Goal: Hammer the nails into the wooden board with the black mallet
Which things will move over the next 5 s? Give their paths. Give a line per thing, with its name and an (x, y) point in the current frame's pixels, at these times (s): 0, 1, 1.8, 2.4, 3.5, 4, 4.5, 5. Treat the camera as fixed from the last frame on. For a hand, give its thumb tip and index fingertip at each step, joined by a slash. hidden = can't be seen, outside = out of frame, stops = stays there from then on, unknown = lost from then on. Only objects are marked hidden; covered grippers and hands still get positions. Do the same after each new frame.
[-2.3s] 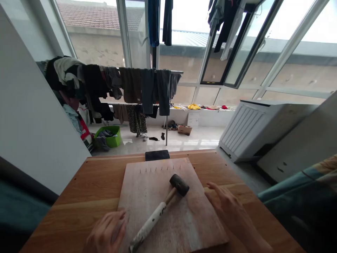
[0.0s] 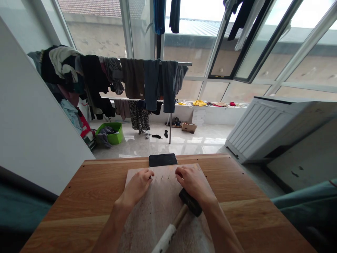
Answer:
wooden board: (168, 209) (168, 209) (168, 209) (168, 209) (162, 219) (109, 229) (115, 228) (170, 224)
left hand: (150, 177)/(155, 178) (162, 176)/(165, 179) (154, 185)/(158, 187) (148, 186)/(151, 177) outside outside outside unknown
right hand: (178, 175)/(176, 179) (169, 176)/(168, 180) (162, 186)/(158, 187) (162, 186)/(159, 187) (207, 225)/(205, 211) outside/(146, 238) (163, 246)/(160, 226) (223, 232)/(222, 217)

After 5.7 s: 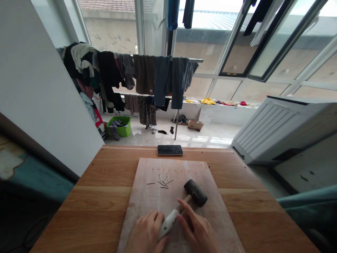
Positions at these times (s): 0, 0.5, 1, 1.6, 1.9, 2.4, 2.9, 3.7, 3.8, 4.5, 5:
black mallet with white handle: (179, 209) (146, 206) (111, 203) (124, 198) (125, 201) (130, 191) (138, 186) (135, 186) (134, 187) (136, 188) (146, 183)
metal nail: (151, 183) (151, 183) (151, 177) (152, 171) (153, 170) (152, 170) hidden hidden hidden hidden hidden
right hand: (179, 217)/(177, 200) (186, 204)/(183, 203) (150, 182)/(146, 183) (155, 170)/(151, 170) (155, 170)/(153, 171) (154, 170)/(151, 170) (155, 171)/(154, 174) (161, 177)/(157, 174) (160, 173)/(157, 172) (160, 170)/(156, 167) (161, 171)/(159, 158)

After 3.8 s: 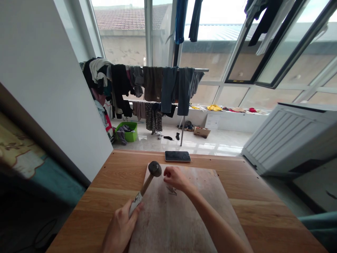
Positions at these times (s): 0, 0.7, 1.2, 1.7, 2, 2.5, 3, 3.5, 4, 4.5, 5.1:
black mallet with white handle: (143, 191) (145, 192) (155, 188) (147, 187) (143, 191) (144, 192) (153, 188) (160, 187) (151, 188) (149, 190) (159, 187)
left hand: (138, 202)/(140, 208) (140, 204)/(142, 210) (150, 199)/(151, 203) (144, 198)/(146, 202) (139, 203)/(141, 206) (139, 204)/(141, 208) (150, 198)/(151, 203) (154, 199)/(153, 204) (146, 198)/(148, 203) (146, 202)/(147, 207) (155, 197)/(155, 203)
right hand: (168, 178)/(165, 177) (168, 176)/(164, 172) (169, 177)/(167, 163) (176, 181)/(174, 177) (177, 187)/(172, 181) (175, 175)/(171, 175) (173, 176)/(170, 168) (175, 177)/(171, 165) (180, 190)/(173, 182) (180, 176)/(174, 167) (180, 176)/(176, 164)

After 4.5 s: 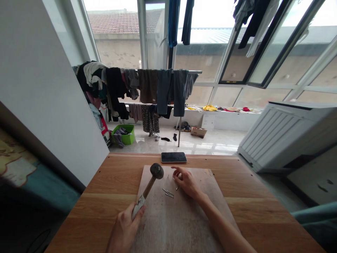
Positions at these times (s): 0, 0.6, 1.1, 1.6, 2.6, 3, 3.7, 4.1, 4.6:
black mallet with white handle: (145, 193) (155, 189) (159, 189) (148, 191) (152, 191) (166, 188) (147, 193) stops
metal nail: (177, 188) hidden hidden hidden (179, 177) stops
left hand: (141, 206)/(143, 211) (151, 200)/(151, 207) (154, 200)/(153, 207) (144, 202)/(147, 206) (148, 203)/(149, 208) (161, 200)/(160, 204) (143, 208)/(143, 208) stops
right hand: (176, 177)/(170, 169) (176, 178)/(172, 165) (178, 178)/(174, 165) (179, 188)/(174, 189) (181, 178)/(177, 170) (181, 178)/(179, 167) (176, 197)/(170, 194) (189, 196)/(185, 196) (190, 204)/(182, 198)

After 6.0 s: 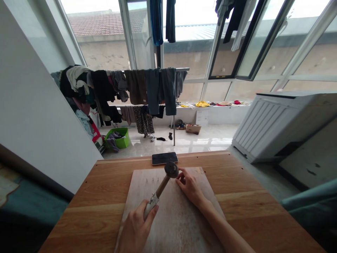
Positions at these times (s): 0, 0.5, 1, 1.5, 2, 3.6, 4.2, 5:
black mallet with white handle: (158, 193) (164, 193) (135, 206) (136, 205) (138, 206) (146, 206) (152, 217) (174, 200)
metal nail: (155, 198) (155, 198) (169, 189) (179, 181) (188, 175) (183, 175) (183, 175) hidden
metal nail: (156, 202) (156, 202) (156, 202) (156, 202) (156, 202) (156, 202) (174, 190) (192, 178)
left hand: (155, 205)/(154, 212) (158, 207)/(159, 210) (129, 224)/(130, 222) (131, 224)/(132, 223) (131, 225)/(131, 222) (141, 226)/(142, 225) (151, 240)/(150, 246) (173, 214)/(169, 226)
right hand: (178, 179)/(175, 171) (180, 181)/(176, 170) (153, 200)/(151, 202) (165, 202)/(166, 204) (189, 171)/(187, 171) (176, 193)/(171, 192) (172, 207)/(169, 207) (193, 179)/(189, 175)

